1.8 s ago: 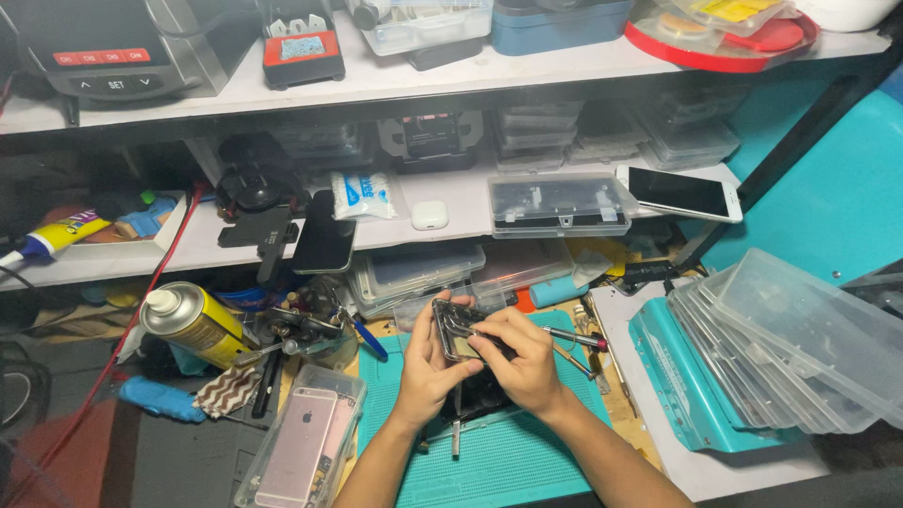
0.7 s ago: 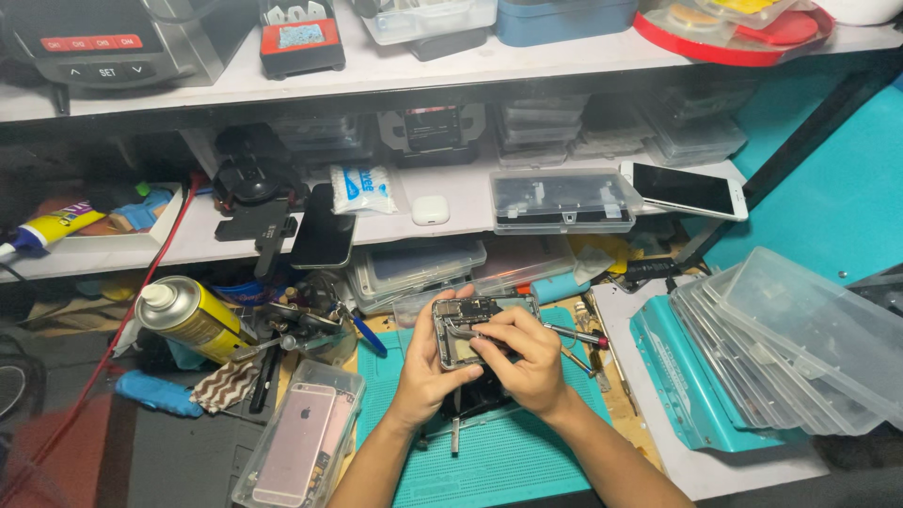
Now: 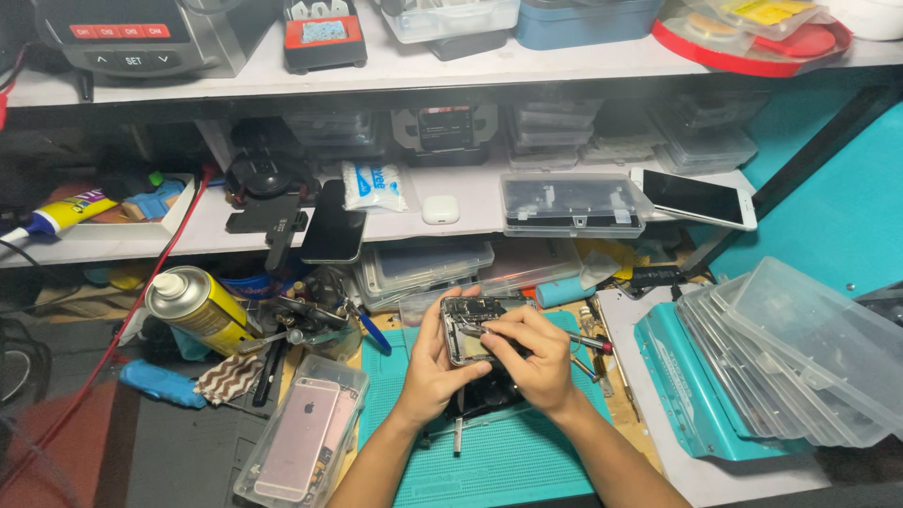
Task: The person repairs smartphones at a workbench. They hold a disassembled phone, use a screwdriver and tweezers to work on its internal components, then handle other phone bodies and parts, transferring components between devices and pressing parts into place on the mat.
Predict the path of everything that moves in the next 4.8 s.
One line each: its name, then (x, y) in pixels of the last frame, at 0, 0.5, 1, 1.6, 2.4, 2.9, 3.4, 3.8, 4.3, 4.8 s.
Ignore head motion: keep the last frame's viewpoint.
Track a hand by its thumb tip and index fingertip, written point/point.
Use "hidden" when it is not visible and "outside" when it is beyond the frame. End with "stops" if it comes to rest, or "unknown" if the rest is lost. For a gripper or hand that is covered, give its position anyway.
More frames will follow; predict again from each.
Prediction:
open phone housing with charging coil: (481, 329) (483, 328) (481, 327) (481, 325) (483, 327) (469, 320) (469, 324) (463, 331) (457, 330) (431, 340)
curved metal tweezers: (488, 332) (491, 330) (486, 330) (484, 333) (487, 332) (530, 308) (534, 307) (538, 316) (536, 322) (507, 317)
phone logic board: (478, 308) (481, 309) (479, 307) (477, 309) (480, 312) (454, 299) (456, 304) (446, 307) (435, 311) (424, 314)
left hand: (487, 369)/(458, 288) (488, 370)/(462, 289) (491, 364)/(460, 286) (489, 364)/(457, 287) (494, 368)/(465, 290) (448, 356)/(433, 274) (443, 356)/(437, 277) (438, 347)/(435, 305) (433, 343)/(433, 310) (418, 324)/(421, 306)
right hand: (487, 339)/(487, 323) (490, 336)/(488, 322) (484, 337)/(490, 323) (483, 337)/(488, 324) (487, 335)/(491, 322) (524, 311)/(526, 300) (525, 309)/(523, 298) (512, 320)/(521, 300) (512, 319)/(515, 314) (491, 319)/(495, 301)

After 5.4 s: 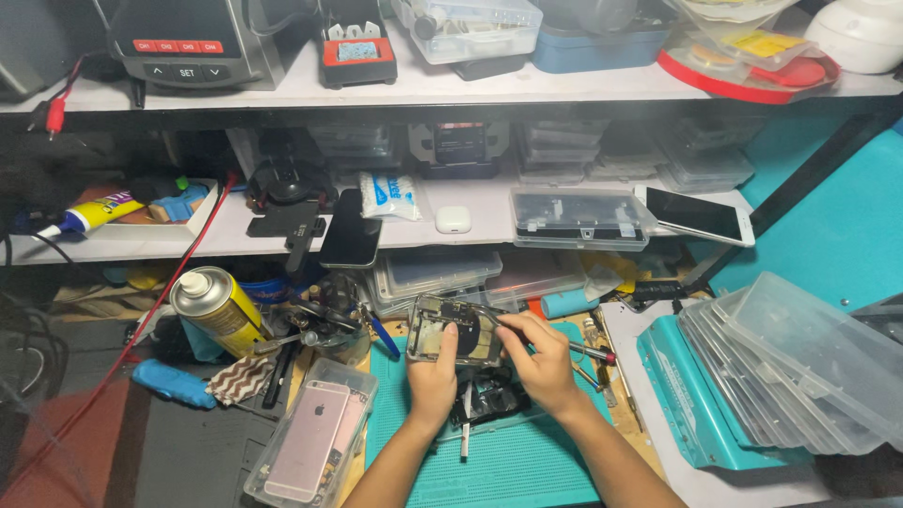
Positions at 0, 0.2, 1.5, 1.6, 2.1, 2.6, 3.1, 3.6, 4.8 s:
open phone housing with charging coil: (456, 333) (460, 336) (464, 344) (464, 343) (449, 325) (453, 324) (411, 321) (436, 336) (420, 315)
curved metal tweezers: (508, 326) (505, 331) (489, 332) (489, 332) (497, 324) (497, 325) (509, 348) hidden hidden
bronze precision screwdriver: (459, 419) (459, 419) (459, 419) (459, 419) (459, 419) (459, 419) (459, 419) (459, 419) (422, 434)
phone logic board: (451, 312) (458, 316) hidden hidden (445, 303) (449, 301) (399, 298) (430, 311) (418, 293)
left hand: (450, 330)/(457, 327) (456, 333)/(465, 336) (467, 338)/(469, 311) (466, 339)/(466, 312) (444, 325)/(445, 317) (446, 323)/(444, 305) (409, 318)/(393, 297) (434, 334)/(426, 311) (413, 304)/(403, 299)
right hand: (502, 332)/(500, 320) (498, 336)/(491, 329) (497, 337)/(492, 340) (497, 337)/(491, 341) (504, 331)/(496, 332) (506, 328)/(496, 332) (510, 360)/(523, 358) (573, 341)/(572, 336) (434, 436)/(431, 424)

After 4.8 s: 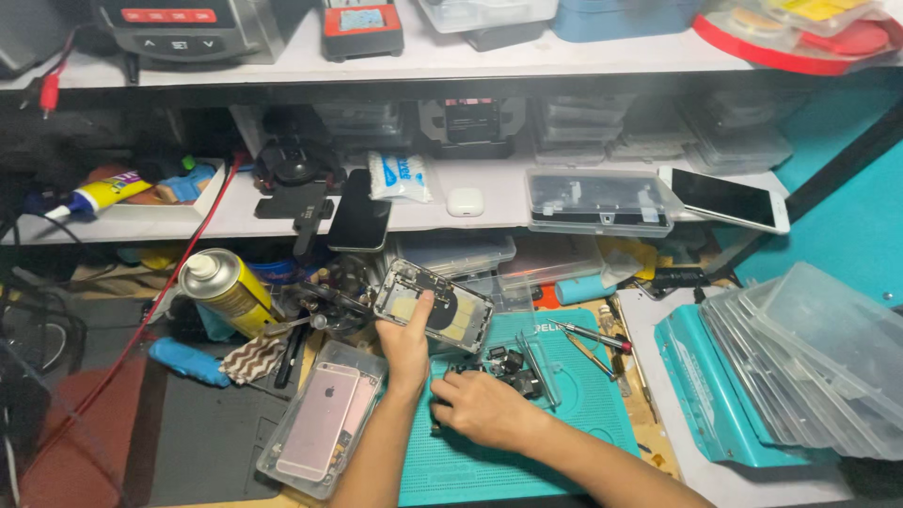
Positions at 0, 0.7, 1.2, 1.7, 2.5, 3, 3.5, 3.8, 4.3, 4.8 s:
open phone housing with charging coil: (435, 306) (476, 331) (485, 344) (484, 344) (487, 347) (489, 348) (492, 352) (494, 354) (498, 358) (503, 357)
bronze precision screwdriver: (436, 421) (562, 296) (549, 309) (549, 311) (547, 314) (546, 301) (555, 299) (564, 301) (564, 310) (554, 317)
phone logic board: (433, 285) (477, 301) (488, 312) (488, 312) (490, 315) (492, 317) (494, 321) (497, 323) stops
left hand: (428, 296)/(419, 291) (475, 315)/(475, 307) (485, 323)/(486, 316) (484, 323)/(487, 318) unknown
right hand: (447, 420)/(444, 409) (545, 308)/(556, 291) (527, 316)/(540, 303) (527, 314)/(540, 303) (527, 316)/(540, 307) (520, 310)/(548, 287) (524, 311)/(543, 279) (524, 310)/(539, 277) (519, 317)/(534, 285) (522, 315)/(545, 279)

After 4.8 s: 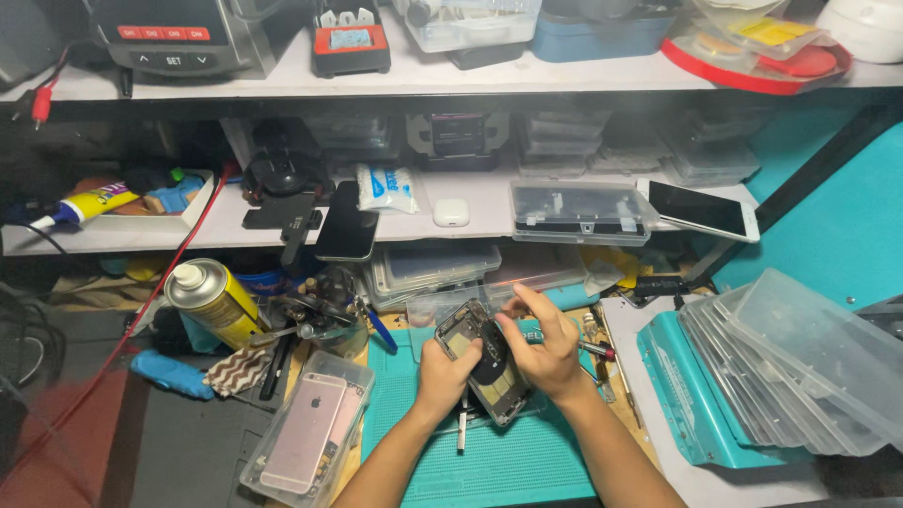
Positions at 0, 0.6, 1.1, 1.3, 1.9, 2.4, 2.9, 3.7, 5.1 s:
open phone housing with charging coil: (484, 361) (481, 356) (481, 356) (481, 353) (482, 359) (478, 356) (443, 322) (390, 299) (431, 321)
bronze precision screwdriver: (516, 313) (510, 309) (513, 309) (513, 307) (517, 307) (514, 303) (530, 300) (512, 299) hidden
phone logic board: (484, 329) (481, 324) (481, 323) (481, 321) (481, 325) (477, 322) (439, 298) (380, 282) (427, 295)
left hand: (479, 342)/(482, 336) (477, 339)/(481, 334) (476, 338)/(481, 333) (477, 337)/(481, 333) (474, 339)/(481, 335) (471, 336)/(478, 330) (429, 309)/(435, 306) (377, 300)/(391, 307) (422, 307)/(418, 293)
right hand: (500, 319)/(520, 284) (501, 319)/(526, 280) (498, 319)/(528, 280) (498, 316)/(526, 278) (499, 316)/(530, 276) (499, 315)/(531, 269) (511, 317)/(526, 283) (498, 311)/(492, 312) (484, 321)/(479, 303)

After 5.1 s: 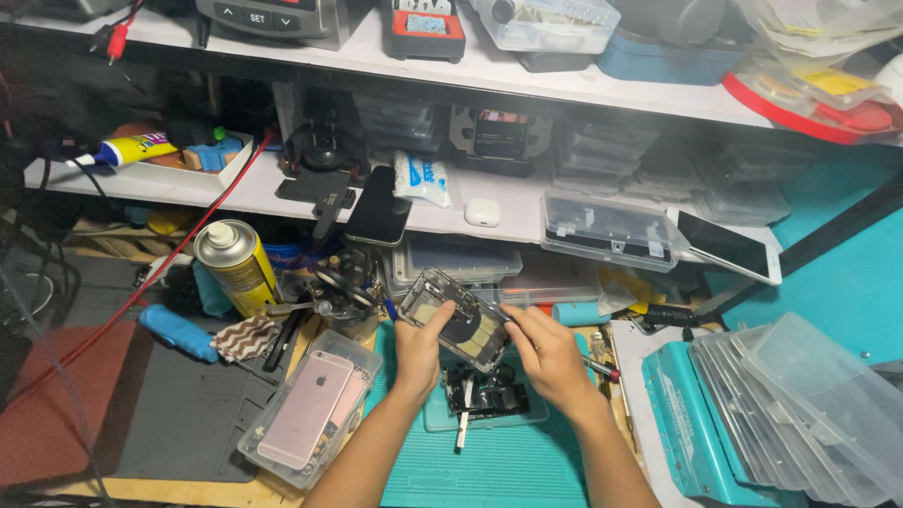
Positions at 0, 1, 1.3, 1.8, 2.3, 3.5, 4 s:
curved metal tweezers: (505, 317) (496, 323) (498, 321) (502, 321) (503, 325) (501, 328) (541, 340)
phone logic board: (456, 295) (477, 309) (476, 303) (478, 301) (480, 306) (473, 304) (508, 296)
left hand: (450, 305)/(447, 292) (472, 320)/(467, 305) (473, 319)/(468, 303) (469, 318)/(471, 315) (460, 315)/(464, 311) (457, 315)/(463, 314) (437, 306)/(445, 318)
right hand: (511, 327)/(507, 309) (500, 329)/(493, 334) (499, 328)/(494, 336) (502, 328)/(497, 336) (504, 330)/(499, 340) (501, 332)/(497, 339) (536, 319)/(528, 324)

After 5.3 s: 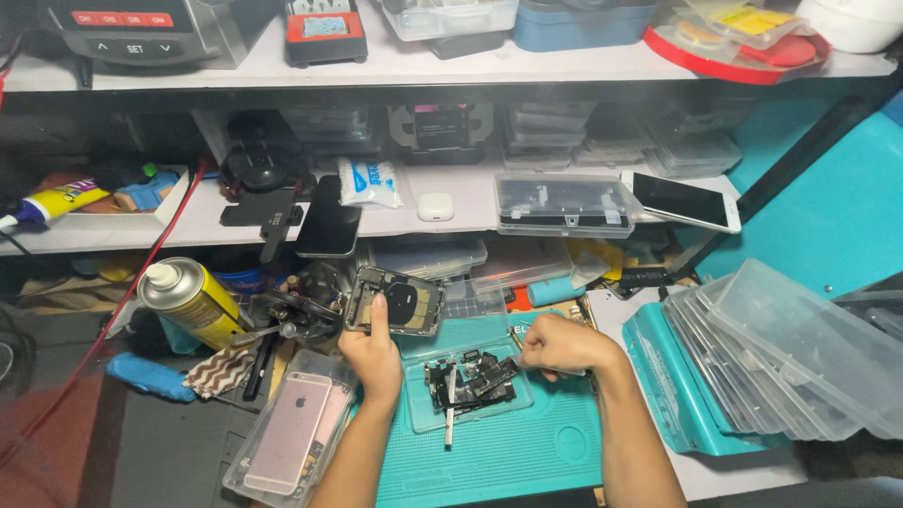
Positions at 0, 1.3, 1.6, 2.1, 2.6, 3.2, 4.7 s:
open phone housing with charging coil: (397, 302) (458, 317) (458, 303) (459, 307) (491, 281) (513, 276) (531, 270)
curved metal tweezers: (519, 343) (499, 297) (506, 290) (514, 295) (539, 274) (565, 273) (587, 272)
phone logic board: (492, 377) (492, 377) (492, 377) (492, 377) (492, 377) (492, 377) (508, 368)
left hand: (379, 300)/(386, 296) (432, 308)/(442, 300) (443, 316)/(452, 303) (443, 317)/(448, 317) (471, 397)/(448, 376) (453, 409)/(453, 399) (496, 375)/(499, 367)
right hand: (524, 360)/(540, 370) (482, 304)/(481, 306) (488, 298)/(486, 298) (491, 306)/(490, 305) (517, 280)/(513, 280) (542, 278)/(540, 278) (562, 272)/(560, 274)

